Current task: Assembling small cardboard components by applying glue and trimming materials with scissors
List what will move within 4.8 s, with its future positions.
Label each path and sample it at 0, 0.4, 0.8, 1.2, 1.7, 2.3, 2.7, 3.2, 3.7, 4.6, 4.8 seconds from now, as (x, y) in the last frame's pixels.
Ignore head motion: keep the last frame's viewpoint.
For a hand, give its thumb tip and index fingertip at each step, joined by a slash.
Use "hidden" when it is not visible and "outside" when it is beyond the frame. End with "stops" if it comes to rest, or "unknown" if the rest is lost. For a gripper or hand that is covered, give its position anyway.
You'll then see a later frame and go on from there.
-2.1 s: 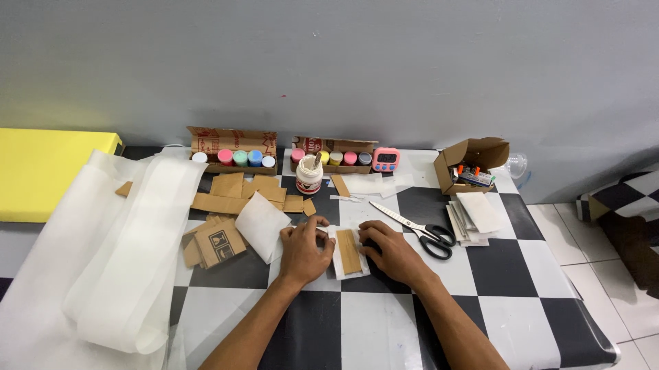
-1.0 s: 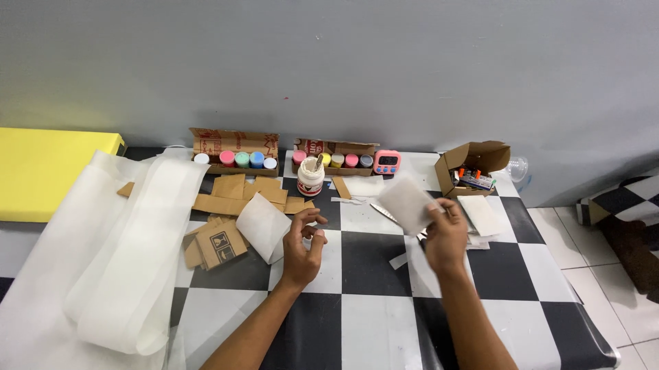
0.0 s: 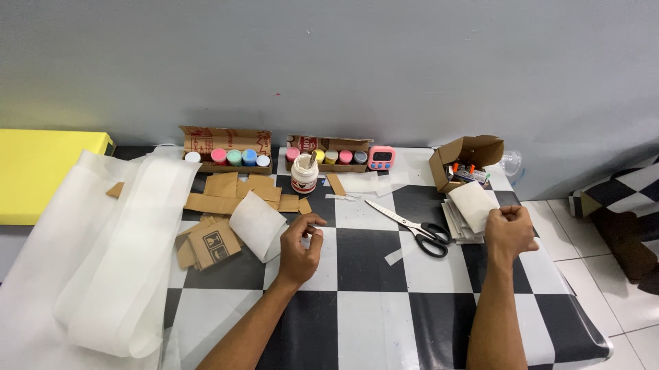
white fabric strip: (257, 225) (257, 225) (257, 225) (257, 225) (257, 225) (257, 225) (247, 218) (274, 231) (349, 229) (331, 260) (330, 262)
left hand: (318, 232)/(325, 226) (318, 232)/(326, 230) (319, 232)/(326, 230) (319, 232)/(326, 230) (328, 236)/(335, 234) (336, 238)/(338, 239) (296, 215)/(300, 210) (229, 201)/(248, 196) (296, 219)/(298, 207) (322, 248)/(323, 239) (324, 250)/(325, 240)
right hand: (498, 215)/(500, 212) (494, 205)/(499, 202) (463, 211)/(472, 205) (462, 213)/(476, 209) (470, 202)/(481, 197) (401, 211)/(392, 210) (293, 237)/(291, 231) (285, 222)/(282, 223) (351, 214)/(340, 197) (347, 233)/(343, 201) (358, 217)/(343, 208)

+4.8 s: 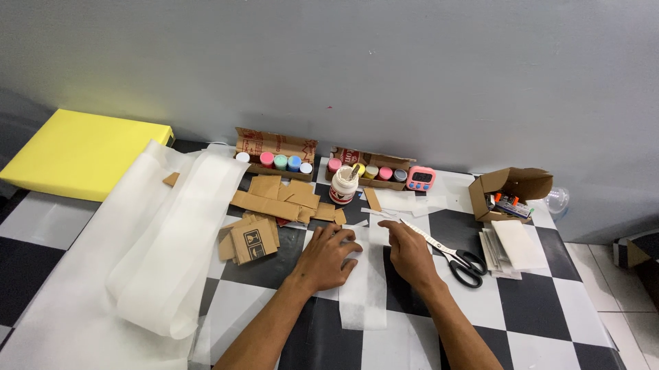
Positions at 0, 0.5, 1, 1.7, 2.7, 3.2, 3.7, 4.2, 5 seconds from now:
white fabric strip: (364, 274) (364, 277) (361, 288) (358, 290) (350, 300) (362, 281) (365, 281) stops
creased brown cardboard rectangle: (265, 187) (265, 187) (265, 187) (265, 187) (261, 186) (317, 162) (377, 229) (362, 253) (362, 254)
left hand: (356, 261)/(358, 253) (356, 263)/(356, 250) (353, 260)/(349, 255) (353, 260)/(352, 246) (354, 263)/(354, 248) (354, 262)/(357, 252) (337, 243)/(354, 236) (330, 235)/(346, 227) (335, 238)/(348, 227)
right hand: (393, 234)/(379, 223) (362, 231)/(357, 222) (307, 217)/(304, 191) (314, 207)/(314, 193) (284, 194)/(288, 190) (338, 170)/(343, 158) (395, 241)/(390, 227) (407, 245)/(394, 234) (386, 258)/(380, 229)

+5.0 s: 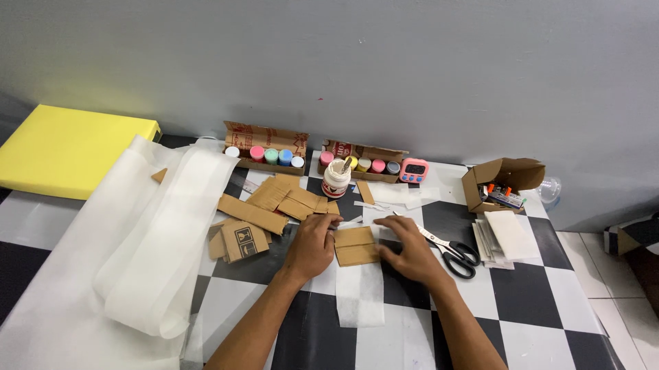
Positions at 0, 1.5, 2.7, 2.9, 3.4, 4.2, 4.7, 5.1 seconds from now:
left hand: (329, 232)/(342, 220) (326, 239)/(347, 221) (325, 241)/(347, 221) (324, 240)/(346, 221) (325, 238)/(347, 219) (325, 239)/(347, 221) (325, 241)/(346, 223) (346, 246)/(349, 226)
right hand: (380, 250)/(374, 222) (374, 268)/(365, 241) stops

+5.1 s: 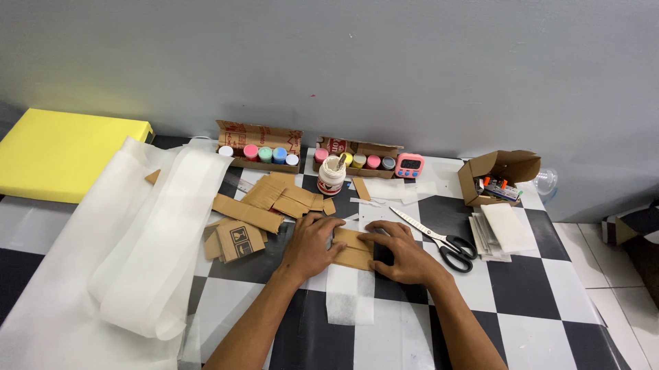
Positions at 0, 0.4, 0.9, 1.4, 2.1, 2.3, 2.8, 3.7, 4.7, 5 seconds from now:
white fabric strip: (351, 279) (350, 279) (351, 278) (352, 276) (351, 274) (351, 274) (352, 274) (350, 269) (356, 268) (347, 257)
creased brown cardboard rectangle: (352, 250) (353, 250) (353, 249) (352, 247) (352, 246) (352, 246) (351, 247) (349, 241) (360, 240) (351, 230)
left hand: (342, 244)/(345, 223) (342, 244)/(344, 223) (344, 244)/(344, 222) (344, 241)/(344, 220) (340, 233)/(336, 216) (336, 226)/(336, 217) (336, 228)/(337, 226) (340, 223)/(331, 195) (350, 230)/(350, 225) (341, 227)/(338, 233)
right hand: (372, 265)/(359, 238) (379, 250)/(369, 229) (372, 263)/(365, 235) (372, 258)/(363, 234) (372, 258)/(364, 235) (371, 258)/(364, 240) (372, 258)/(365, 244) (376, 231)/(371, 221) (366, 229)/(373, 239) (391, 223)/(386, 213)

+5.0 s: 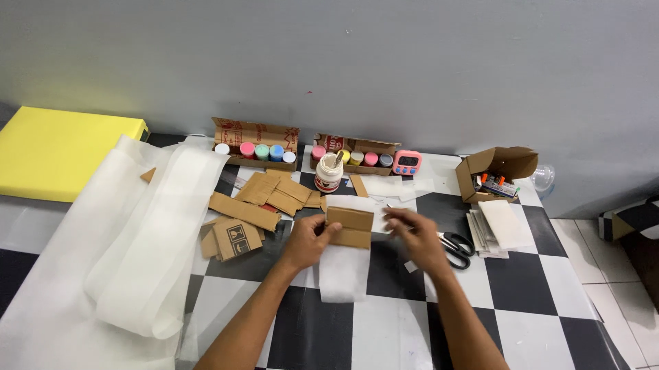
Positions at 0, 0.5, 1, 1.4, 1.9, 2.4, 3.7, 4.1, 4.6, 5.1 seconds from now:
white fabric strip: (345, 256) (331, 245) (331, 244) (331, 244) (331, 245) (333, 250) stops
creased brown cardboard rectangle: (349, 228) (331, 217) (331, 216) (331, 216) (331, 217) (336, 224) stops
black-handled scissors: (439, 237) (433, 234) (432, 234) (437, 212) (417, 256) (394, 267) (388, 268) (385, 268) (367, 267) (368, 267)
left hand: (339, 225)/(336, 231) (321, 214)/(319, 222) (317, 214)/(318, 218) (317, 215)/(319, 218) (319, 215)/(322, 215) (326, 218)/(331, 217) (329, 221)/(333, 222) (329, 221)/(332, 224) (329, 225)/(330, 229) (331, 221)/(332, 229)
right hand: (389, 221)/(384, 211) (456, 256)/(446, 232) (453, 256)/(443, 233) (445, 238)/(444, 219) (437, 283)/(419, 253) (416, 294)/(397, 265) (407, 286)/(389, 266) (404, 291)/(386, 268) (392, 293)/(375, 269) (389, 291)/(373, 268)

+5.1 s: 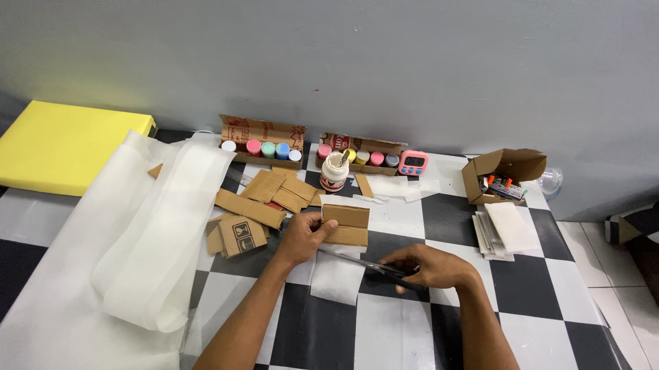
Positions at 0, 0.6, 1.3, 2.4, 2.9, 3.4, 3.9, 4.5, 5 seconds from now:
white fabric strip: (340, 251) (340, 251) (338, 244) (330, 230) (343, 201) (338, 280) (331, 271) (374, 240) (379, 252)
creased brown cardboard rectangle: (345, 225) (345, 225) (340, 219) (326, 204) (343, 227) (361, 267) (353, 255) (356, 253) (359, 253)
black-handled scissors: (373, 266) (373, 266) (388, 267) (442, 241) stops
small white fabric square: hidden hidden (337, 292) (337, 292) (414, 232) (429, 230) stops
left hand: (337, 220)/(337, 228) (336, 217)/(334, 230) (332, 214)/(330, 226) (317, 202)/(318, 212) (334, 218)/(336, 226) (354, 257)/(348, 265) (344, 238)/(339, 220) (353, 260)/(349, 247) (358, 263)/(355, 256)
right hand: (394, 292)/(378, 268) (394, 292)/(378, 268) (408, 289)/(394, 270) (356, 277)/(358, 254) (434, 228)/(449, 222) (362, 253)/(354, 239) (363, 249)/(368, 246) (372, 250)/(383, 244) (401, 222)/(389, 212)

